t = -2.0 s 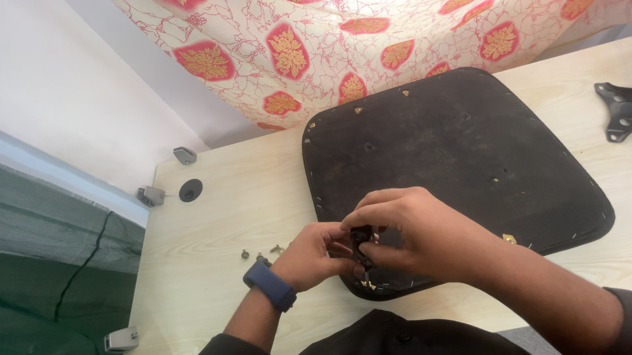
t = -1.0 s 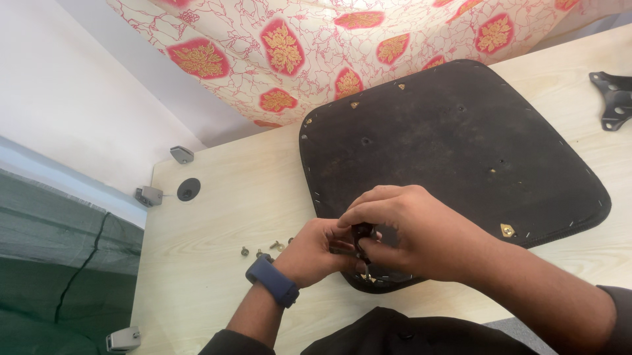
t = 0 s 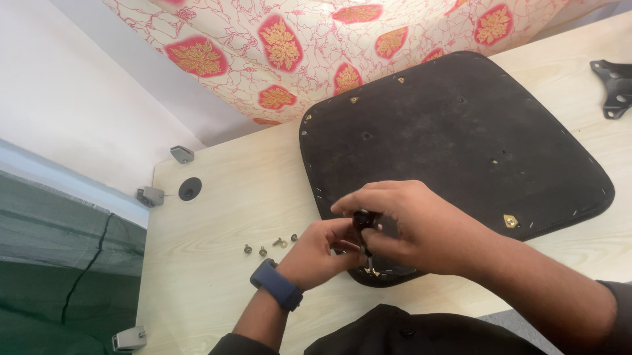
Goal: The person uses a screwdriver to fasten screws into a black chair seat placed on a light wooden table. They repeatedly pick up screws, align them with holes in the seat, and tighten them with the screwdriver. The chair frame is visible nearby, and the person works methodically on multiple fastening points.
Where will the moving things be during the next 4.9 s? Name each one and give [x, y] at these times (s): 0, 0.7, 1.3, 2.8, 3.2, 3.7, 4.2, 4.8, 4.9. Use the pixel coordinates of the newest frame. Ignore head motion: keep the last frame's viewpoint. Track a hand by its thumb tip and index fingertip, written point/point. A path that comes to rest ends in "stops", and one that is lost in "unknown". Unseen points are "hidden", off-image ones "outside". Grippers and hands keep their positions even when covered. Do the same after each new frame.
left hand: [367, 259]/[374, 239] [362, 259]/[368, 236] [364, 258]/[372, 235] [365, 263]/[368, 249] [365, 260]/[372, 245] [370, 259]/[372, 246] [365, 263]/[370, 252] [371, 261]/[372, 244] [370, 259]/[372, 244]
right hand: [362, 240]/[341, 211] [359, 247]/[345, 226] [361, 252]/[338, 232] [353, 247]/[344, 219] [356, 244]/[339, 218] [353, 240]/[337, 200] [348, 248]/[332, 199] [361, 223]/[341, 205] [371, 222]/[342, 206]

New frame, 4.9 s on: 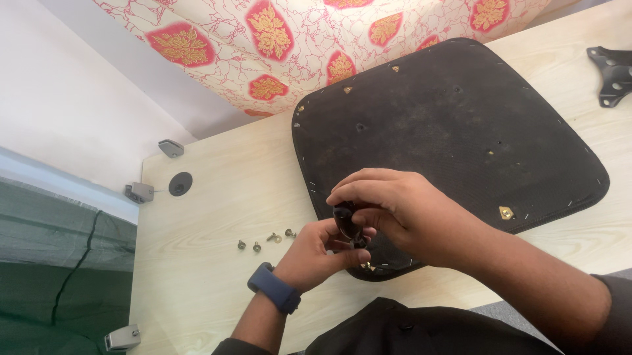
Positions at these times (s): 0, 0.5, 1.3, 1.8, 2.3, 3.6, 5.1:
black-handled screwdriver: [349, 224] [355, 224] [356, 224] [358, 230] [365, 225] [359, 254] [352, 237]
left hand: [366, 253]/[367, 237] [364, 253]/[366, 236] [363, 250]/[366, 227] [359, 248]/[364, 225] [360, 256]/[366, 232] [360, 277]/[367, 258] [345, 252]/[359, 230]
right hand: [366, 216]/[335, 201] [354, 227]/[338, 206] [360, 218]/[342, 193] [363, 225]/[341, 210] [354, 224]/[345, 193] [368, 257]/[324, 239] [355, 243]/[336, 214]

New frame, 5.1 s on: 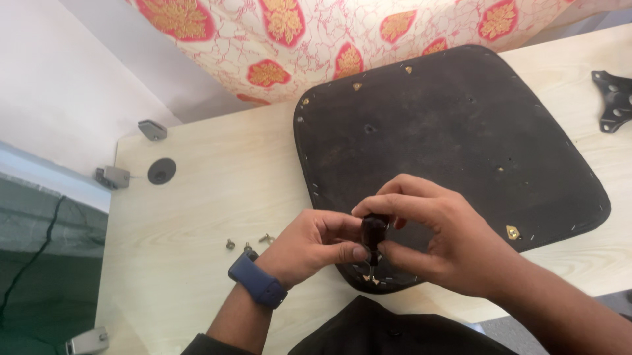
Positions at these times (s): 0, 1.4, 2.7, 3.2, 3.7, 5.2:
left hand: [363, 254]/[376, 231] [367, 259]/[376, 226] [372, 265]/[376, 245] [376, 278]/[391, 260] [374, 274]/[384, 256] [368, 267]/[379, 245]
right hand: [381, 247]/[362, 215] [372, 246]/[358, 221] [367, 267]/[363, 218] [376, 259]/[359, 237] [374, 275]/[356, 241] [369, 281]/[345, 234]

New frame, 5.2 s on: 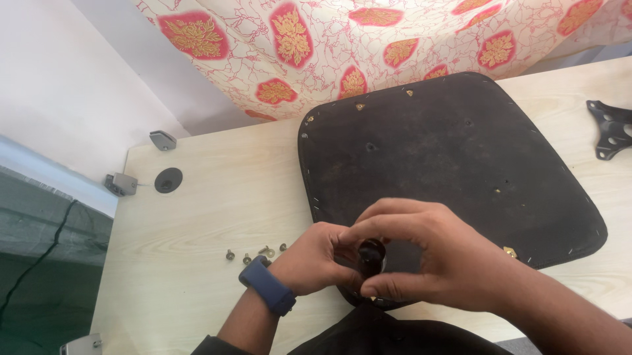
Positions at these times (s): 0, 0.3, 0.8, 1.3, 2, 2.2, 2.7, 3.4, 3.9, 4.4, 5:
left hand: [367, 282]/[378, 261] [371, 288]/[388, 261] [367, 284]/[383, 258] [368, 284]/[382, 251] [366, 278]/[382, 240] [366, 275]/[381, 243] [368, 277]/[379, 245] [386, 278]/[387, 257] [389, 275]/[388, 256] [376, 278]/[382, 251] [365, 271]/[370, 251]
right hand: [368, 295]/[346, 247] [374, 271]/[344, 242] [371, 263]/[352, 236] [368, 266]/[349, 240] [368, 272]/[349, 235] [371, 257]/[353, 237] [377, 257]/[358, 239] [381, 273]/[358, 250] [375, 278]/[358, 239] [382, 265]/[362, 233] [373, 259]/[360, 228]

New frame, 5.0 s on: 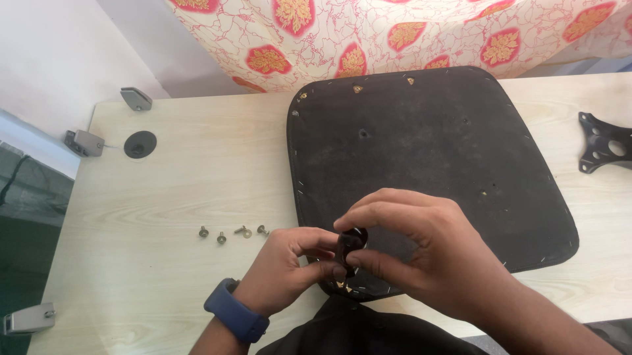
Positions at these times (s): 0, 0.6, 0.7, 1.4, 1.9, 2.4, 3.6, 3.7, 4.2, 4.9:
black-handled screwdriver: [349, 251] [352, 247] [354, 247] [351, 245] [357, 248] [366, 247] [361, 242] [363, 244] [362, 255] [352, 250]
left hand: [346, 271]/[353, 250] [350, 275]/[356, 250] [349, 276]/[358, 245] [345, 271]/[353, 245] [349, 274]/[359, 247] [353, 275]/[364, 240] [350, 266]/[357, 243] [351, 267]/[359, 240] [352, 276]/[365, 251] [348, 274]/[353, 253]
right hand: [357, 263]/[346, 230] [354, 260]/[350, 225] [357, 257]/[352, 229] [356, 262]/[346, 225] [358, 258]/[353, 228] [367, 254]/[362, 232] [359, 255]/[354, 229] [365, 251]/[357, 229] [367, 267]/[352, 240] [361, 264]/[352, 233]

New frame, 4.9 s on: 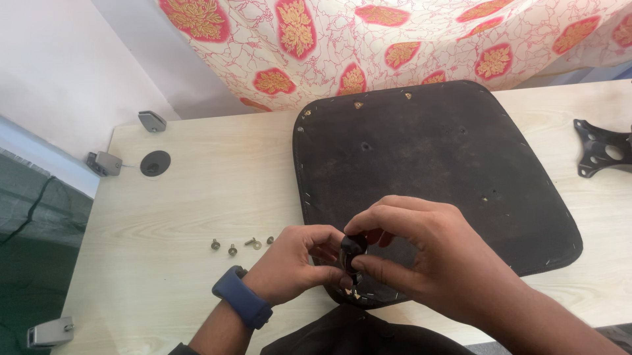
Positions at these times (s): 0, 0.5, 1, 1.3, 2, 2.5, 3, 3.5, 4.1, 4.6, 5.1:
left hand: [349, 279]/[353, 259] [355, 281]/[367, 259] [352, 279]/[364, 258] [357, 281]/[364, 254] [361, 280]/[358, 254] [360, 278]/[363, 253] [360, 287]/[371, 260] [355, 284]/[368, 250] [351, 285]/[365, 251] [353, 283]/[355, 264] [357, 277]/[363, 255]
right hand: [359, 266]/[350, 237] [359, 269]/[347, 243] [355, 272]/[343, 244] [358, 260]/[346, 237] [347, 264]/[349, 229] [357, 255]/[351, 234] [368, 255]/[359, 236] [374, 261]/[359, 237] [376, 267]/[365, 243] [370, 272]/[360, 251] [355, 271]/[349, 242]

